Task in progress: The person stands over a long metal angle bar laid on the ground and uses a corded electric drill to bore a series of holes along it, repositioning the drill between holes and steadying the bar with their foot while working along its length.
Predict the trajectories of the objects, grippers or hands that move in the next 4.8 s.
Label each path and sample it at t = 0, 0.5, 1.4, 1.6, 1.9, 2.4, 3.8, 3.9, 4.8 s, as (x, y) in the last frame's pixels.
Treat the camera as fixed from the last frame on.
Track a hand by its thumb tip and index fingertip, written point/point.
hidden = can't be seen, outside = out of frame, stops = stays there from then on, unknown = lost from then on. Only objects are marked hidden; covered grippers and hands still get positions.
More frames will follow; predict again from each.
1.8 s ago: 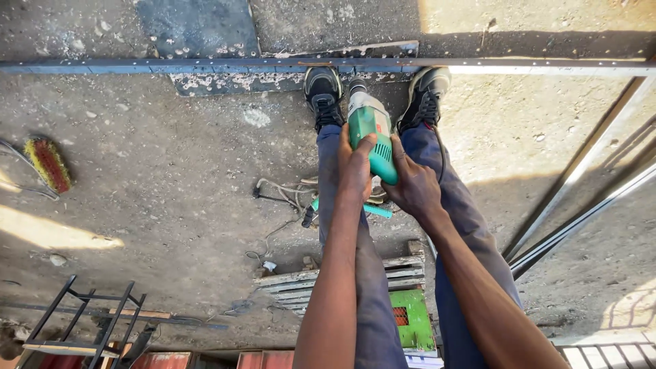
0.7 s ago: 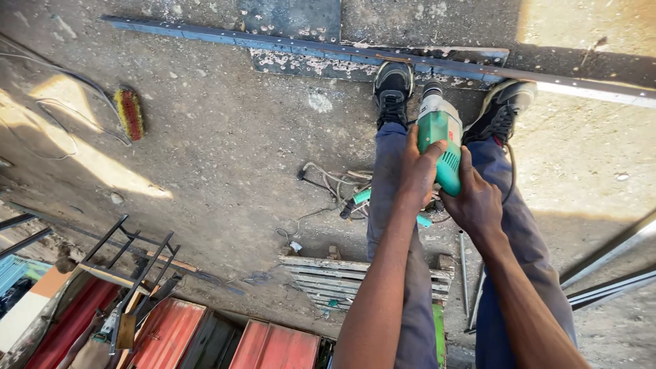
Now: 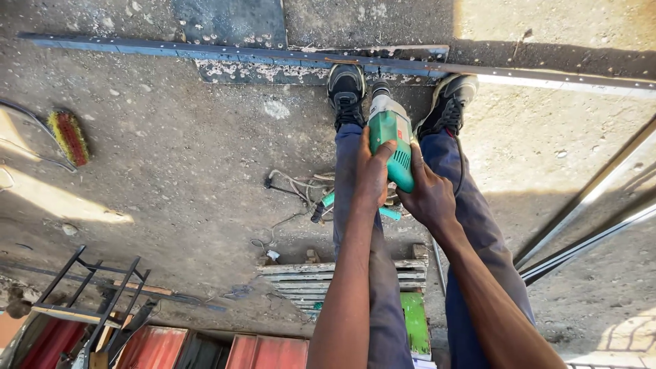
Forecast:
left hand: (399, 135)/(367, 122) (401, 136)/(371, 122) (402, 144)/(405, 136) (397, 139)/(400, 131) (383, 127)/(391, 129) (389, 139)/(391, 138) (386, 133)/(392, 132) (388, 133)/(392, 132) (386, 127)/(394, 128)
right hand: (402, 187)/(412, 143) (402, 188)/(414, 143) (397, 193)/(404, 149) (405, 183)/(411, 133) (406, 180)/(410, 133) (400, 179)/(402, 138) (403, 180)/(406, 134) (404, 179)/(406, 133) (405, 176)/(405, 129)

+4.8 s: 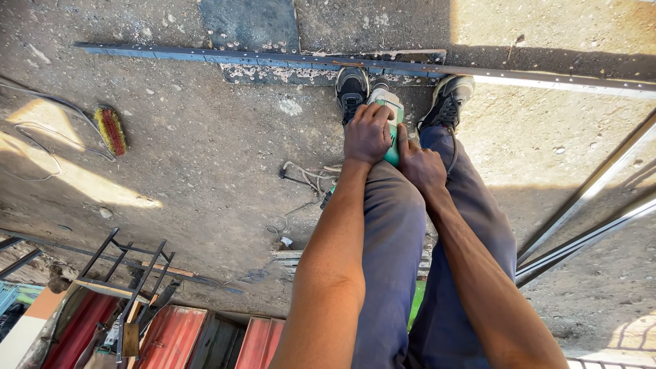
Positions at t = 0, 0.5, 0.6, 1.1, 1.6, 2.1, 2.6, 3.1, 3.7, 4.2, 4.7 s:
green corded electric drill: (387, 121) (387, 122) (387, 122) (386, 124) (387, 123) (388, 123) (388, 124) (389, 124) (389, 126) (388, 140) (424, 173)
left hand: (384, 120)/(390, 121) (385, 122)/(388, 121) (385, 122)/(389, 122) (386, 121)/(389, 121) (385, 120)/(389, 121) (385, 121)/(389, 122) (385, 122)/(390, 123) (386, 123)/(390, 123) (386, 125)/(389, 125) (386, 131)/(387, 129) (400, 198)/(404, 190)
right hand: (402, 164)/(402, 122) (403, 164)/(403, 124) (402, 163)/(403, 124) (404, 163)/(403, 123) (405, 162)/(403, 123) (404, 163)/(404, 123) (406, 165)/(405, 124) (409, 165)/(405, 124) (411, 166)/(405, 126) (399, 178)/(402, 140) (429, 195)/(446, 178)

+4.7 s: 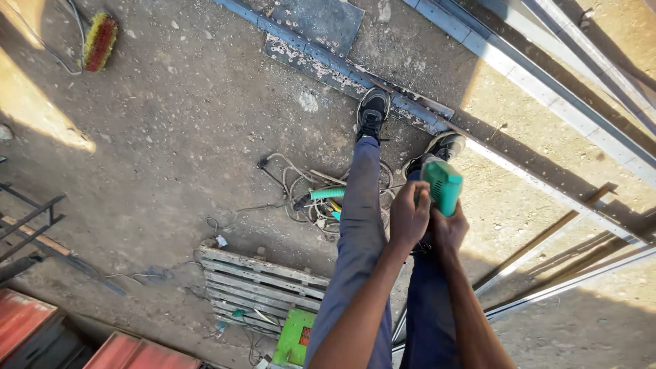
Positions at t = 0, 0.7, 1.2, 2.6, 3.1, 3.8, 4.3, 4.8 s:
green corded electric drill: (441, 182) (436, 175) (438, 202) (435, 163) (434, 163) (433, 162) (439, 156) (434, 158)
left hand: (424, 191)/(428, 186) (402, 203)/(406, 201) (418, 203)/(417, 202) (444, 147)/(420, 144) (446, 146)/(420, 143) (439, 159)/(437, 154) (441, 156)/(444, 154) (441, 157)/(443, 157)
right hand: (432, 207)/(446, 199) (432, 207)/(446, 191) (436, 231)/(458, 209) (423, 194)/(452, 175) (430, 196)/(453, 174) (433, 203)/(448, 172) (433, 196)/(451, 165) (431, 195)/(449, 167)

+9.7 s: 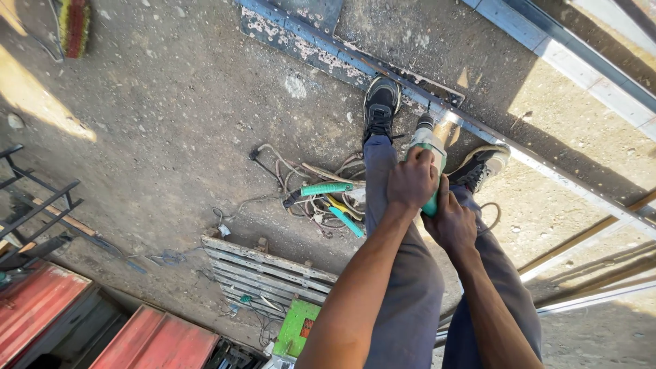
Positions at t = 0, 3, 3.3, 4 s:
green corded electric drill: (427, 161) (444, 133) (448, 135) (447, 149)
right hand: (424, 211)/(442, 173) (430, 131)/(438, 141) (438, 133)/(449, 140) (454, 152)/(460, 158)

